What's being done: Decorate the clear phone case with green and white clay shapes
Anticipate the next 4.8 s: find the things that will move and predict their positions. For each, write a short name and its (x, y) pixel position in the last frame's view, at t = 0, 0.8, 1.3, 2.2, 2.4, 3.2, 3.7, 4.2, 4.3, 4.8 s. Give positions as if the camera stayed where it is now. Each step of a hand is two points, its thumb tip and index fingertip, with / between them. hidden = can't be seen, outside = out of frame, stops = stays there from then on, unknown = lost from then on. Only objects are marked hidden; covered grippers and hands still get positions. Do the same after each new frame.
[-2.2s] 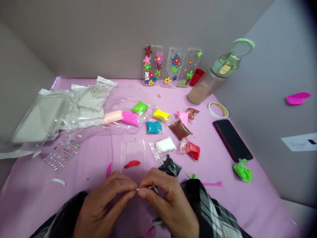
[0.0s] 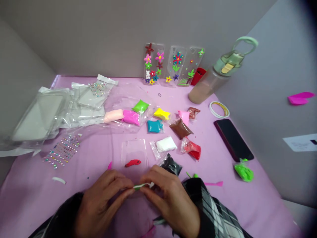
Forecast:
white clay piece: (144, 185) (141, 182) (145, 181) (143, 180) (144, 180) (144, 178) (141, 180) (135, 182) (134, 181) (133, 179)
left hand: (132, 186)/(135, 191) (132, 182)/(135, 182) (137, 181)/(142, 179) (140, 179)/(143, 180) (141, 179)/(142, 182) (140, 179)/(143, 181) (137, 180)/(141, 180) (128, 183)/(128, 181) (127, 183)/(126, 182) (128, 183)/(130, 180)
right hand: (142, 187)/(138, 190) (146, 183)/(141, 185) (145, 182)/(140, 185) (147, 179)/(145, 186) (149, 177)/(146, 185) (153, 179)/(148, 186) (156, 183)/(146, 187) (153, 186)/(145, 190) (153, 186)/(145, 190) (153, 188)/(138, 186)

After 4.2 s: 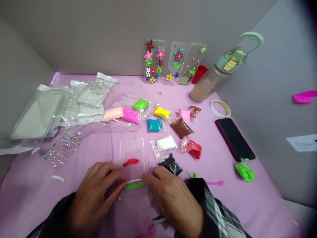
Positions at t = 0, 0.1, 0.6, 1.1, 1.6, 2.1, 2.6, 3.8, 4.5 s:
right hand: (152, 185)/(144, 188) (153, 185)/(145, 189) (153, 187)/(137, 185) (145, 191)/(135, 185) (144, 192)/(134, 186) (143, 191)/(135, 186) (146, 191)/(140, 188) (147, 190)/(142, 191) (149, 187)/(139, 186)

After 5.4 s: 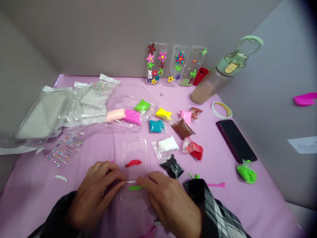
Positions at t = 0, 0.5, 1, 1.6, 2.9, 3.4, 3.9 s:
white clay piece: (131, 182) (149, 190) (137, 197) (139, 197) (124, 189) (114, 184) (107, 187)
left hand: (125, 180)/(126, 182) (131, 190)/(131, 180) (136, 196)/(141, 177) (133, 196)/(139, 192) (116, 193)/(122, 205) (109, 184)/(115, 185) (106, 182)/(104, 189)
right hand: (150, 190)/(136, 186) (147, 182)/(142, 191) (138, 197)/(132, 179) (138, 202)/(140, 202) (142, 185)/(143, 193) (136, 181)/(136, 186) (137, 182)/(139, 187)

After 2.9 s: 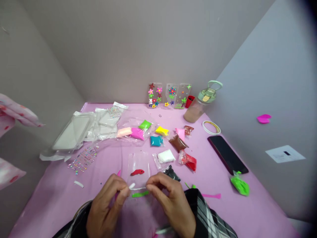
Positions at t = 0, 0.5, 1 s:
white clay piece: (132, 186) (124, 183) (119, 185)
left hand: (126, 187)/(130, 200) (120, 183)/(125, 184) (118, 181)/(116, 187)
right hand: (145, 185)/(146, 192) (140, 188)/(140, 193) (140, 191)/(142, 194)

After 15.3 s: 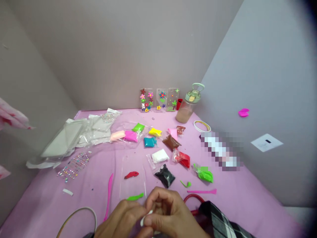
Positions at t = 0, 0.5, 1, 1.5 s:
right hand: (138, 227)/(147, 214) (140, 221)/(147, 212) (140, 220)/(142, 218) (143, 211)/(144, 222)

